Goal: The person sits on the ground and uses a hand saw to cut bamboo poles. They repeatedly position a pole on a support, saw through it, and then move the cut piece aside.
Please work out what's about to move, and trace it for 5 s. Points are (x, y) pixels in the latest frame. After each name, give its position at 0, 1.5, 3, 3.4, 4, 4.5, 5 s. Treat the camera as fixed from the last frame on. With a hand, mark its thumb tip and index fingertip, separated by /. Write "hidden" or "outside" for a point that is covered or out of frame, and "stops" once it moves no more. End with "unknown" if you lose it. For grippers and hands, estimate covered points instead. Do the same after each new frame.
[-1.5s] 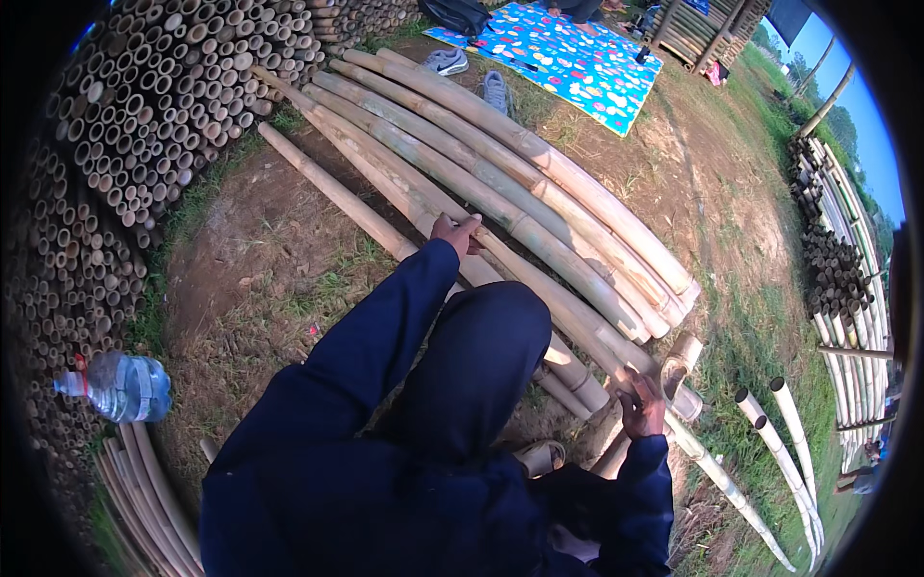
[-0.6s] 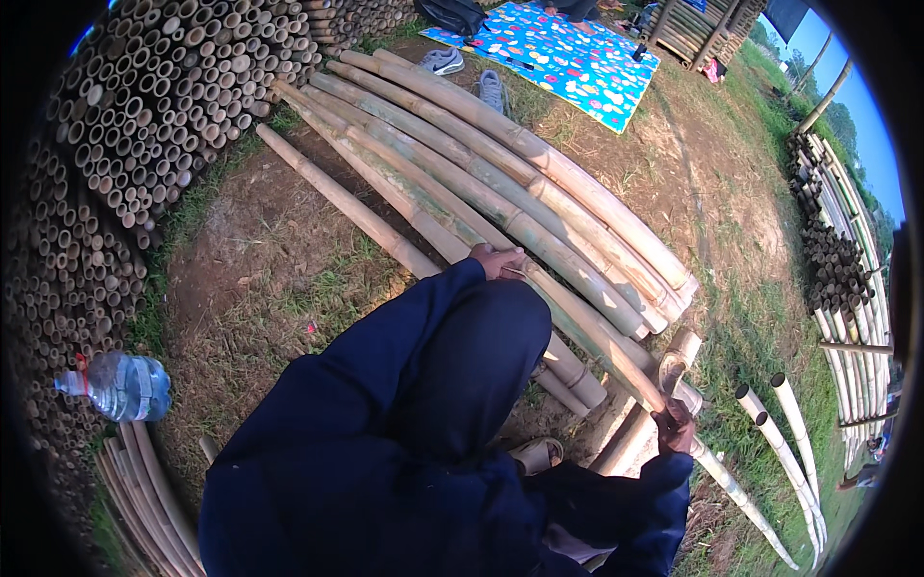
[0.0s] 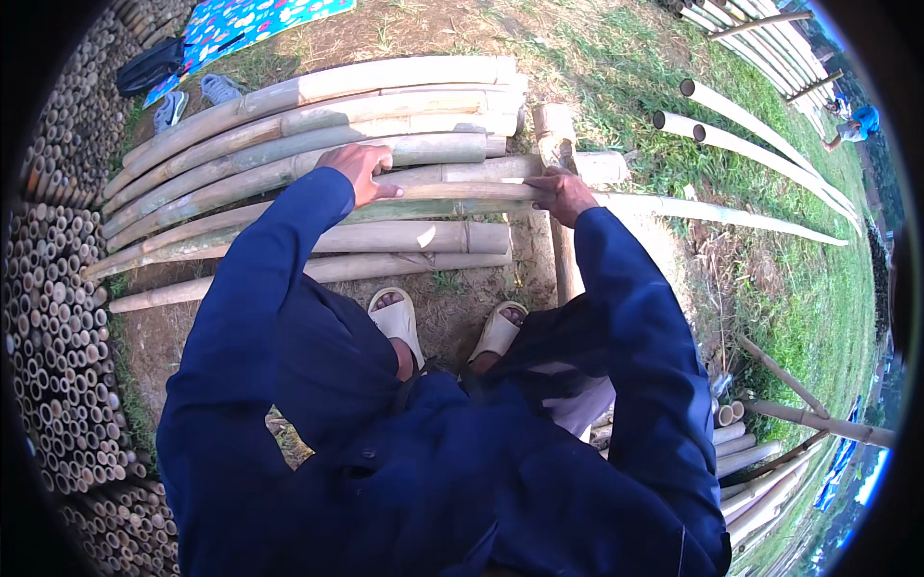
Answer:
hand saw with orange handle: hidden hidden (666, 385) (645, 333) (570, 309) (567, 272) (565, 283)
long greenish bamboo pole: (433, 209) (425, 222) (473, 211) (476, 205) (462, 214) stops
thin bamboo measuring stick: (397, 190) (271, 228) stops
left hand: (398, 193)/(382, 166) (403, 242)/(394, 222) (442, 234)/(442, 195) (443, 227)/(435, 201) (435, 234)/(424, 208) stops
right hand: (537, 205)/(526, 183) (479, 234)/(476, 200) (655, 413)/(658, 412) (645, 411)/(644, 411) (559, 363)/(567, 366) (559, 329)/(561, 332) (557, 343)/(559, 342)

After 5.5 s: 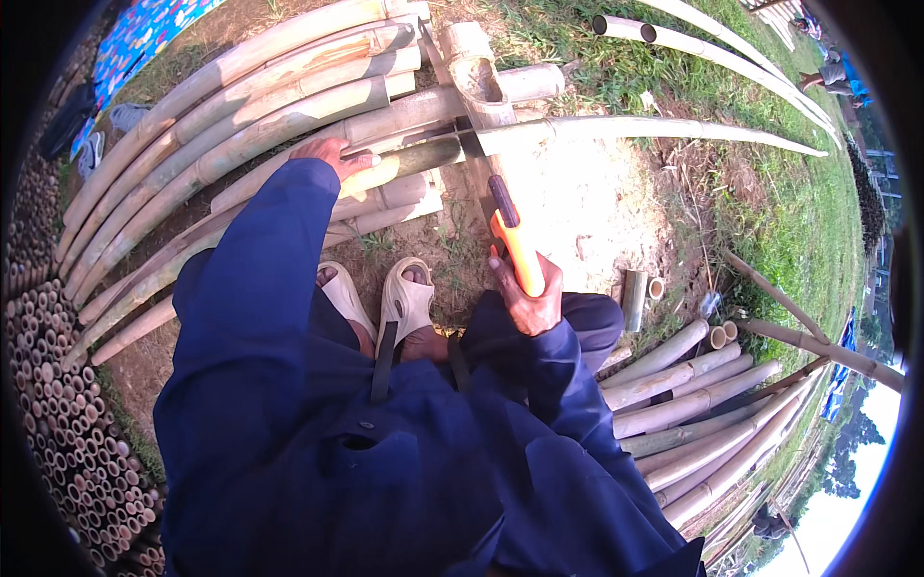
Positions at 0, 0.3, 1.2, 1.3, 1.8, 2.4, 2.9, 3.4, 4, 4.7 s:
hand saw with orange handle: (498, 190) (498, 193) (520, 287) (507, 213) (508, 211) (502, 212) (508, 220) (500, 208) (526, 292) (497, 209)
long greenish bamboo pole: (378, 170) (397, 165) (395, 174) (400, 169) (406, 160) (394, 164) (418, 162) stops
left hand: (371, 168)/(344, 140) (393, 181)/(374, 148) (373, 199)/(363, 174) (384, 190)/(371, 167) (402, 134)/(391, 131) (370, 158)/(361, 143) (389, 180)/(384, 156) stops
right hand: (494, 262)/(497, 253) (494, 264)/(499, 261) (510, 342)/(513, 330) (505, 287)/(508, 287) (506, 270)/(511, 277) (498, 274)/(502, 277) (506, 290)/(510, 275) (498, 280)/(503, 283) (526, 369)/(526, 352) (498, 282)/(506, 285)

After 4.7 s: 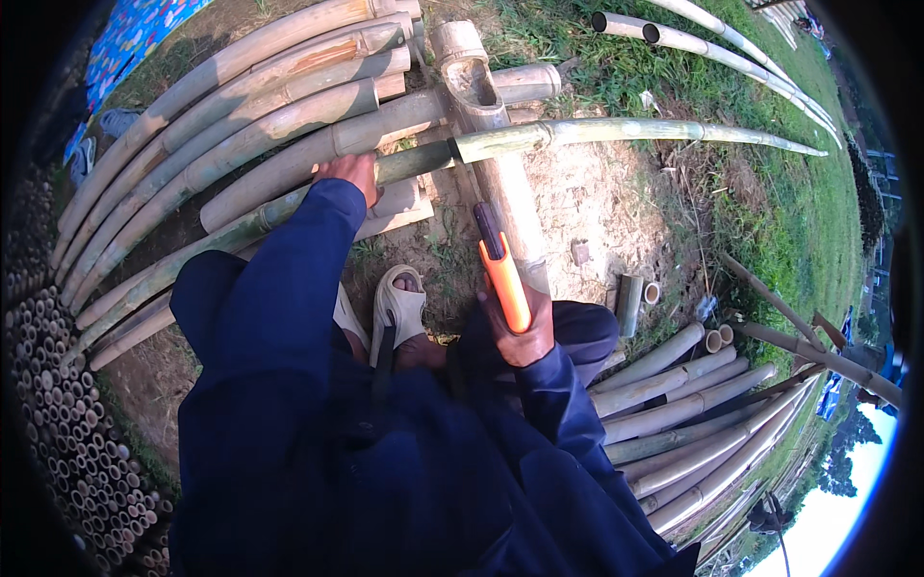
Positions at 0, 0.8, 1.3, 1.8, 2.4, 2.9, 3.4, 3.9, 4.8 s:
hand saw with orange handle: (484, 219) (500, 248) (492, 263) (499, 250) (524, 306) (498, 256) (498, 246) (498, 261) (509, 283)
left hand: (373, 190)/(365, 165) (373, 189)/(365, 164) (368, 172)/(360, 149) (374, 201)/(367, 180) (372, 196)/(366, 175) (382, 198)/(372, 169) (377, 199)/(369, 175) stops
right hand: (485, 295)/(494, 298) (501, 320)/(507, 324) (494, 341)/(498, 338) (500, 330)/(505, 323) (533, 383)/(533, 367) (500, 339)/(505, 326) (498, 319)/(505, 314) (502, 335)/(508, 327) (517, 354)/(519, 345)

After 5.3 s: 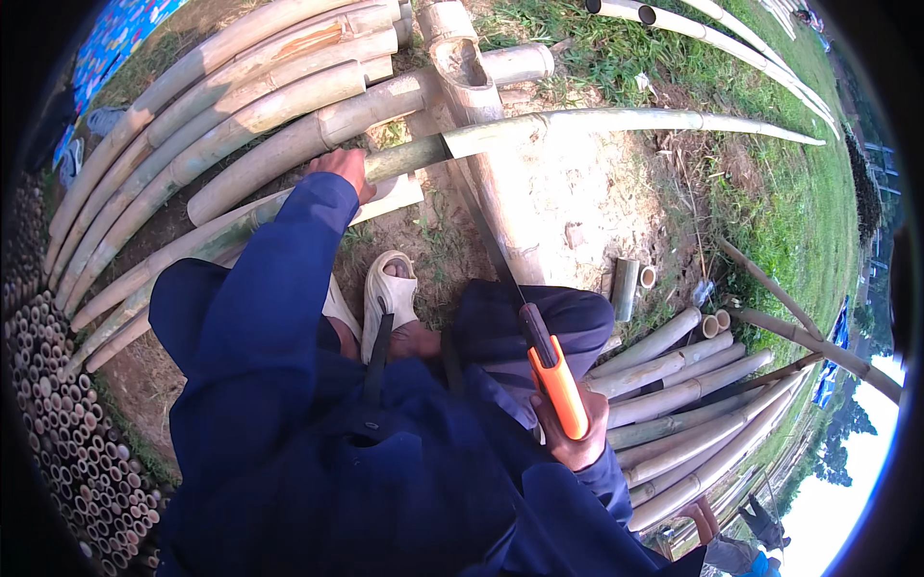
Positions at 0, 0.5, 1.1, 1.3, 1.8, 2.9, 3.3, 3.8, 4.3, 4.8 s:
hand saw with orange handle: (527, 310) (516, 293) (476, 206) (474, 207) (483, 210) (523, 299) (503, 251) (485, 219) (512, 308) (509, 299)
long greenish bamboo pole: (390, 162) (390, 162) (393, 152) (392, 151) (391, 159) (397, 165) (401, 163) stops
left hand: (368, 186)/(357, 167) (370, 190)/(360, 168) (366, 187)/(352, 154) (367, 183)/(357, 155) (369, 178)/(371, 146) (370, 182)/(376, 152) (372, 185)/(375, 152) (398, 185)/(386, 151) (381, 175)/(380, 159) (381, 177)/(383, 161)
right hand: (530, 377)/(531, 350) (523, 368)/(524, 351) (476, 274)/(484, 268) (474, 274)/(485, 272) (483, 278)/(490, 279) (527, 382)/(532, 358) (506, 329)/(512, 320) (480, 276)/(491, 273) (503, 367)/(509, 342) (510, 371)/(513, 354)

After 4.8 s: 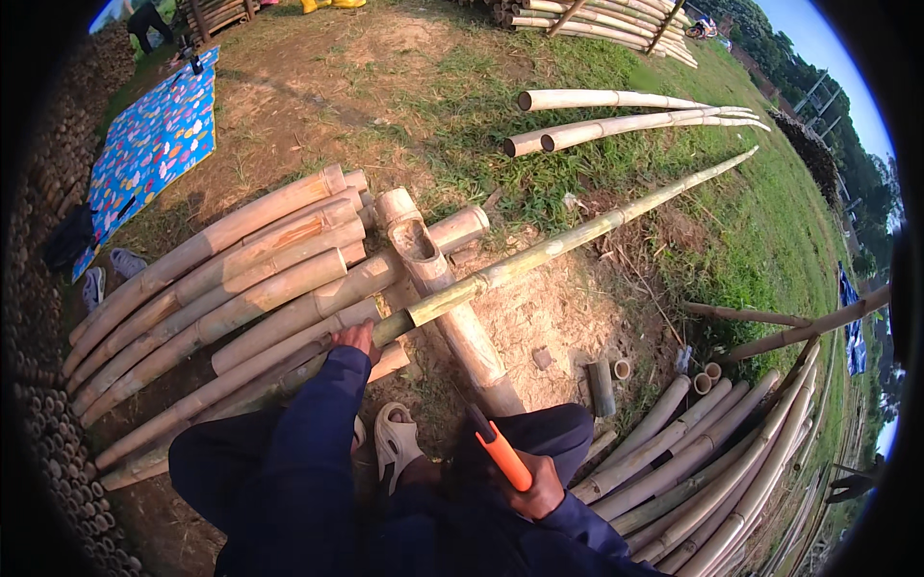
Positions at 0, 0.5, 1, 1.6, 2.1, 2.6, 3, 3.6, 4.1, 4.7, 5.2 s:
hand saw with orange handle: (478, 418) (465, 403) (450, 387) (432, 363) (442, 377) (445, 386) (453, 395) (463, 404) (446, 393) (639, 425) (607, 450)
long greenish bamboo pole: (387, 329) (388, 329) (391, 328) (392, 324) (391, 325) (388, 327) (392, 330) (391, 329) (382, 325) (366, 328) (328, 380)
left hand: (369, 344)/(368, 331) (366, 345)/(367, 326) (374, 343)/(370, 322) (377, 341)/(376, 321) (371, 338)/(374, 324) (374, 344)/(369, 327) (376, 346)/(370, 326) (378, 347)/(371, 328) (370, 343)/(362, 323) (361, 344)/(353, 314) (385, 374)/(373, 351)
right hand: (491, 473)/(492, 460) (483, 457)/(485, 444) (469, 442)/(473, 432) (450, 410)/(461, 412) (463, 428)/(467, 423) (465, 436)/(470, 431) (472, 449)/(479, 444) (484, 461)/(487, 459) (473, 454)/(477, 450) (662, 503)/(657, 510) (594, 468)/(602, 462)

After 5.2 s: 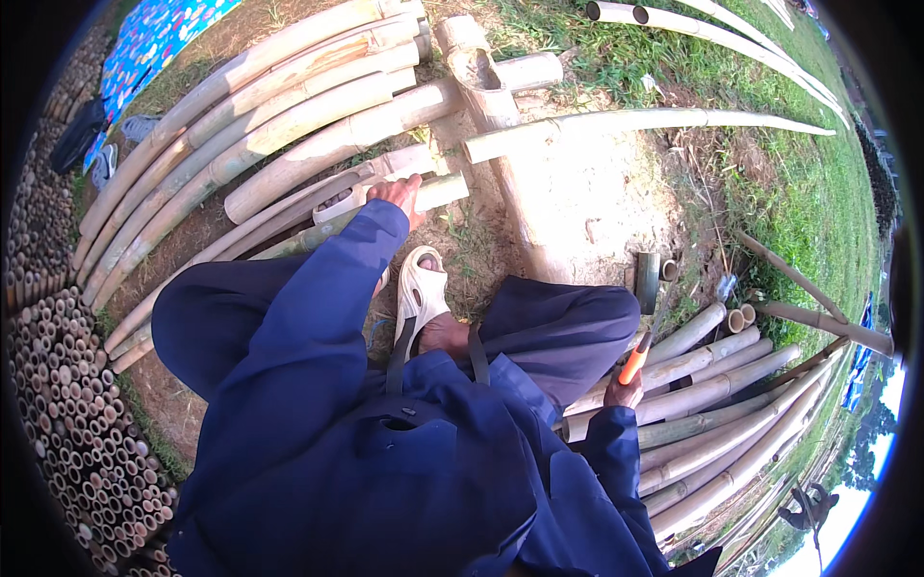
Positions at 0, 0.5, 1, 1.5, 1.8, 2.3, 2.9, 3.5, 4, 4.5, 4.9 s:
hand saw with orange handle: (640, 351) (681, 312) stops
long greenish bamboo pole: (354, 218) (315, 239) (232, 293) (216, 253) (197, 226) (220, 186) (182, 227) stops
thin bamboo measuring stick: (274, 228) (274, 228) (274, 228) (274, 228) (274, 228) (252, 249) (237, 287) (246, 299) (222, 312) (213, 327) (211, 346)
left hand: (420, 215)/(410, 188) (272, 80)/(265, 68) (234, 278)/(238, 292) (233, 238)/(247, 239) (219, 235)/(212, 237) (306, 235)/(297, 212) (307, 252)/(296, 239) (329, 252)/(318, 245) (316, 259)/(305, 255) (273, 240)/(277, 245) (255, 209)/(271, 212)
right hand: (620, 367)/(629, 362) (596, 243)/(600, 226) (446, 214)/(435, 180) (484, 193)/(469, 158) (396, 136)/(379, 108) (406, 114)/(402, 96) (388, 208)/(389, 201) (453, 197)/(447, 192) (433, 193)/(434, 188) (430, 200)/(425, 192) (449, 233)/(447, 229)

